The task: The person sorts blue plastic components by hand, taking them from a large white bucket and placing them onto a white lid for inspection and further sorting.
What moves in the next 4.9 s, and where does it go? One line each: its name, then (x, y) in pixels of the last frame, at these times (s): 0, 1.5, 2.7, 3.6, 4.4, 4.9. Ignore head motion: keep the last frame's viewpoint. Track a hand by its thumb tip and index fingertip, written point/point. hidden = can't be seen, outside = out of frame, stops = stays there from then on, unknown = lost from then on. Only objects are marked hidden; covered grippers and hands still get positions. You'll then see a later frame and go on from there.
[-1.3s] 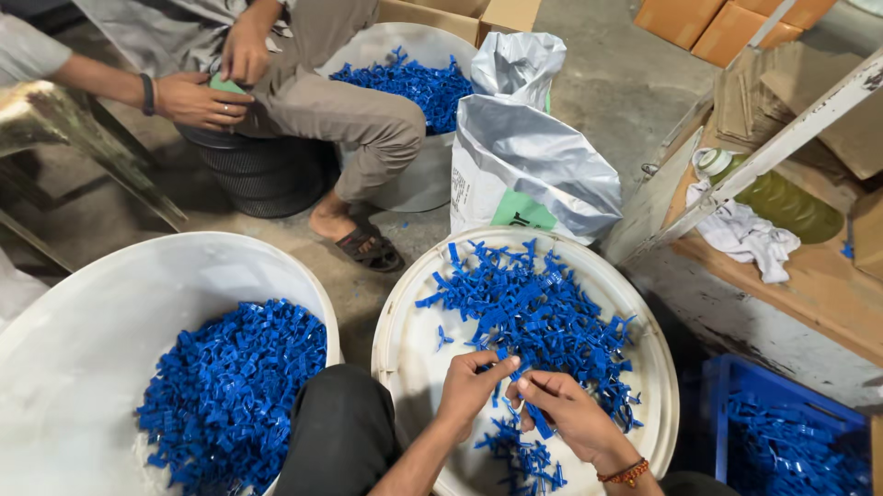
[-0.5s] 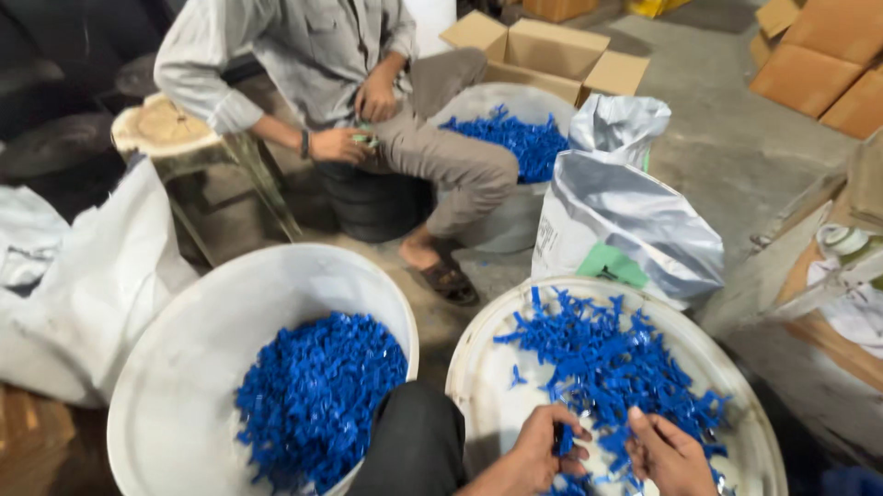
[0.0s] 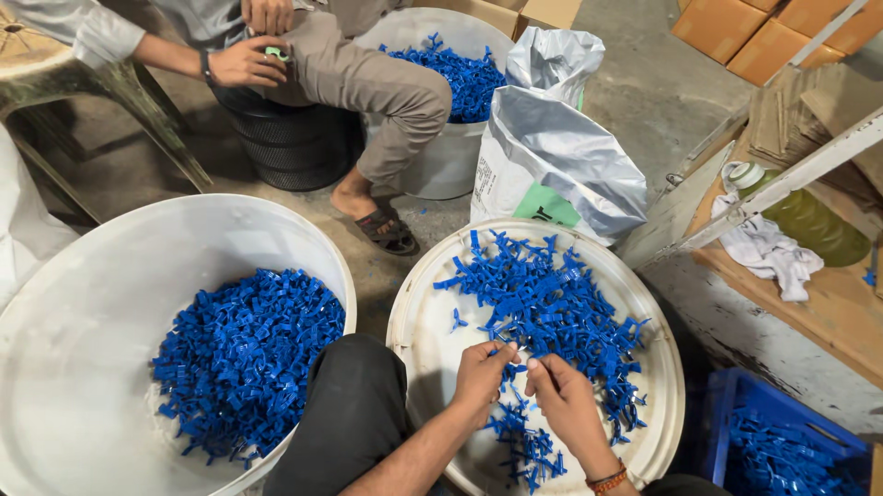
left hand: (517, 348)/(517, 362) (523, 359)/(515, 360) (518, 339)/(509, 366) (543, 370)/(547, 379) (503, 330)/(505, 345) (506, 339)/(519, 341)
right hand: (533, 363)/(531, 384) (573, 403)/(580, 390) (530, 383)/(529, 371) (561, 360)/(553, 361) (569, 370)/(562, 370) (561, 413)/(560, 389)

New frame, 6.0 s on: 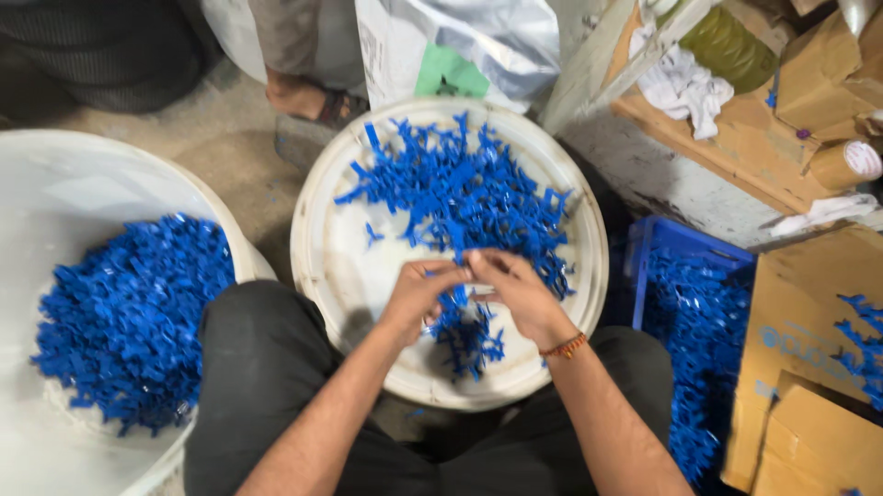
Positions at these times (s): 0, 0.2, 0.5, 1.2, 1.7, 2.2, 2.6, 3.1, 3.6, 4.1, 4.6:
handful of blue plastic clips: (444, 303) (454, 310) (456, 310) (423, 259) (409, 270) (433, 278) (443, 305) (448, 305) (449, 311) (440, 313) (434, 304)
blue plastic strip with clips: hidden hidden hidden hidden hidden hidden (466, 274) (470, 274) (482, 275) (485, 279) hidden
left hand: (464, 272)/(467, 276) (477, 283)/(472, 293) (475, 288)/(475, 298) (451, 254)/(441, 255) (413, 241)/(418, 240) (445, 258)/(442, 254) (460, 271)/(456, 282) (468, 278)/(468, 288) (474, 289)/(470, 301) (473, 299)/(468, 308) (453, 294)/(446, 295)
right hand: (479, 257)/(464, 262) (474, 262)/(465, 271) (472, 271)/(480, 280) (464, 273)/(458, 304) (487, 276)/(484, 273) (481, 304)/(486, 297) (470, 276)/(471, 280) (477, 256)/(473, 264) (483, 276)/(486, 286) (496, 275)/(482, 269) (494, 277)/(497, 274)

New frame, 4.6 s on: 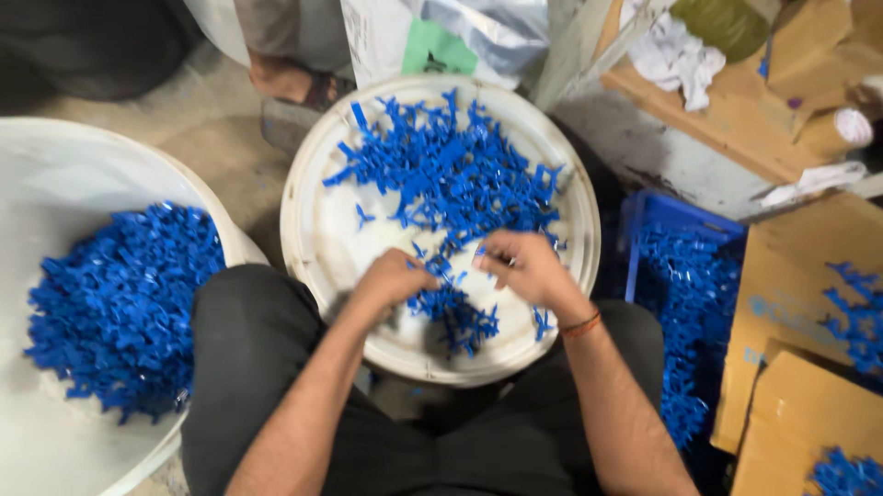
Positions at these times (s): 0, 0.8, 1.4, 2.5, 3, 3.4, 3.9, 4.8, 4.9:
handful of blue plastic clips: (418, 295) (398, 247) (70, 256) hidden hidden hidden hidden hidden hidden
blue plastic strip with clips: hidden (452, 250) (487, 219) (455, 245) (463, 231) hidden hidden hidden hidden
left hand: (437, 284)/(430, 284) (426, 243)/(415, 239) (116, 230)/(81, 239) (445, 221)/(445, 235) (463, 242)/(469, 251) (424, 221)/(431, 218) (422, 206)/(415, 228) (434, 253)/(424, 263) (426, 233)/(418, 245)
right hand: (475, 264)/(479, 261) (460, 254)/(456, 244) (496, 216)/(484, 210) (464, 260)/(460, 267) (474, 220)/(470, 228) (468, 257)/(467, 260) (534, 304)/(556, 298) (445, 285)/(446, 293) (444, 270)/(437, 278)

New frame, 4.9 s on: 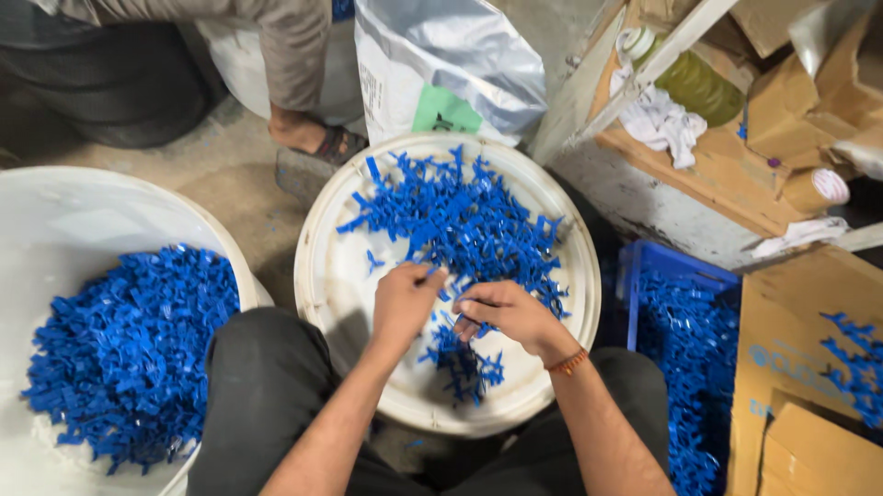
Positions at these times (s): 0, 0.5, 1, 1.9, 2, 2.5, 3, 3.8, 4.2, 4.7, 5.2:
handful of blue plastic clips: (433, 285) (435, 288) (425, 269) (428, 292) (429, 294) (431, 307) (424, 301) (405, 282) (403, 293) (411, 291) (413, 296)
left hand: (443, 270)/(434, 281) (465, 280)/(461, 289) (449, 258)/(451, 271) (460, 278)/(455, 295) (452, 279)/(443, 295) (453, 281)/(439, 299) (443, 272)/(443, 284) (398, 255)/(410, 269) (418, 258)/(413, 273) (421, 266)/(421, 274) (426, 270)/(428, 273)
right hand: (461, 305)/(454, 313) (488, 257)/(483, 261) (461, 275)/(458, 279) (470, 285)/(464, 286) (461, 291)/(457, 289) (461, 292)/(461, 287) (458, 322)/(454, 318) (484, 284)/(481, 278) (462, 289)/(465, 282) (478, 275)/(483, 271) (473, 290)/(480, 288)

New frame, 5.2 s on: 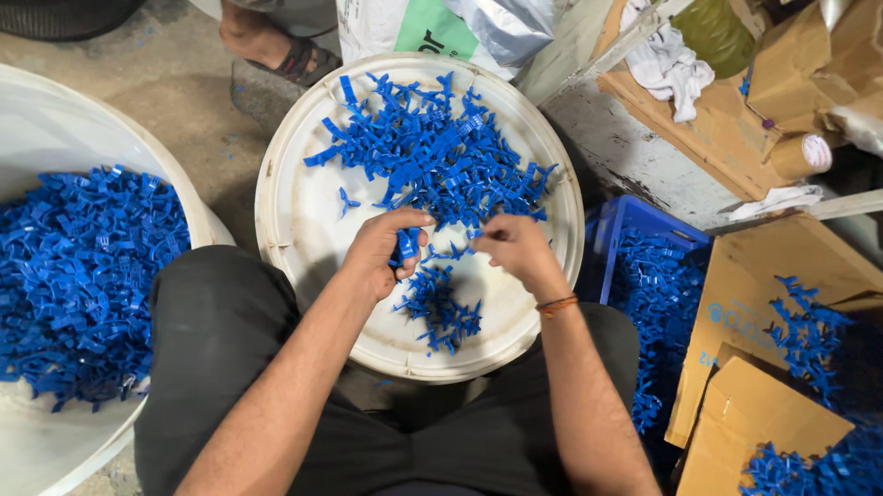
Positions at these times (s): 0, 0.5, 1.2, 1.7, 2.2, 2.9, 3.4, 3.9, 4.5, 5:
handful of blue plastic clips: (406, 245) (399, 240) (411, 222) (389, 208) (437, 270) (409, 236) (407, 245) (399, 239) (407, 239) (412, 221)
blue plastic strip with clips: hidden hidden (437, 244) (457, 271) (484, 226) hidden hidden hidden hidden hidden
left hand: (423, 217)/(425, 220) (414, 207)/(415, 221) (441, 217)/(437, 227) (426, 200)/(423, 215) (472, 245)/(463, 260) (422, 204)/(433, 213) (424, 205)/(424, 216) (417, 207)/(411, 212) (424, 197)/(421, 208) (429, 225)/(416, 212)
right hand: (470, 244)/(478, 243) (449, 261)/(443, 241) (435, 264)/(426, 258) (452, 242)/(448, 249) (471, 221)/(471, 213) (511, 248)/(526, 246) (488, 239)/(492, 247) (515, 210)/(508, 201) (459, 237)/(459, 250) (433, 254)/(444, 271)

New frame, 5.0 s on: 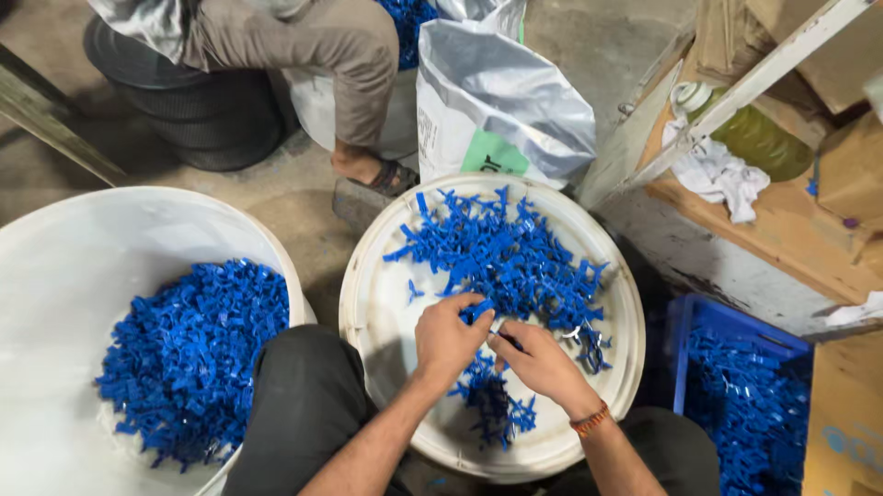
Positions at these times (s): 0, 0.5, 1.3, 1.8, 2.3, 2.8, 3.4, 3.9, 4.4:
handful of blue plastic clips: (473, 313) (474, 342) (482, 343) (468, 328) (451, 313) (463, 329) (476, 345) (481, 365) (489, 362)
blue plastic strip with clips: hidden hidden hidden hidden hidden hidden (504, 321) (501, 335) (507, 341)
left hand: (488, 316)/(477, 305) (501, 315)/(490, 318) (507, 328)/(491, 322) (485, 300)/(475, 298) (464, 290)/(451, 293) (480, 305)/(478, 300) (499, 329)/(497, 328) (505, 358)/(500, 355) (507, 367)/(507, 351)
right hand: (491, 341)/(501, 357) (534, 310)/(533, 319) (536, 306)/(530, 313) (515, 340)/(509, 339) (540, 328)/(540, 318) (507, 333)/(511, 329) (523, 319)/(519, 320) (504, 333)/(499, 327) (512, 333)/(511, 341)

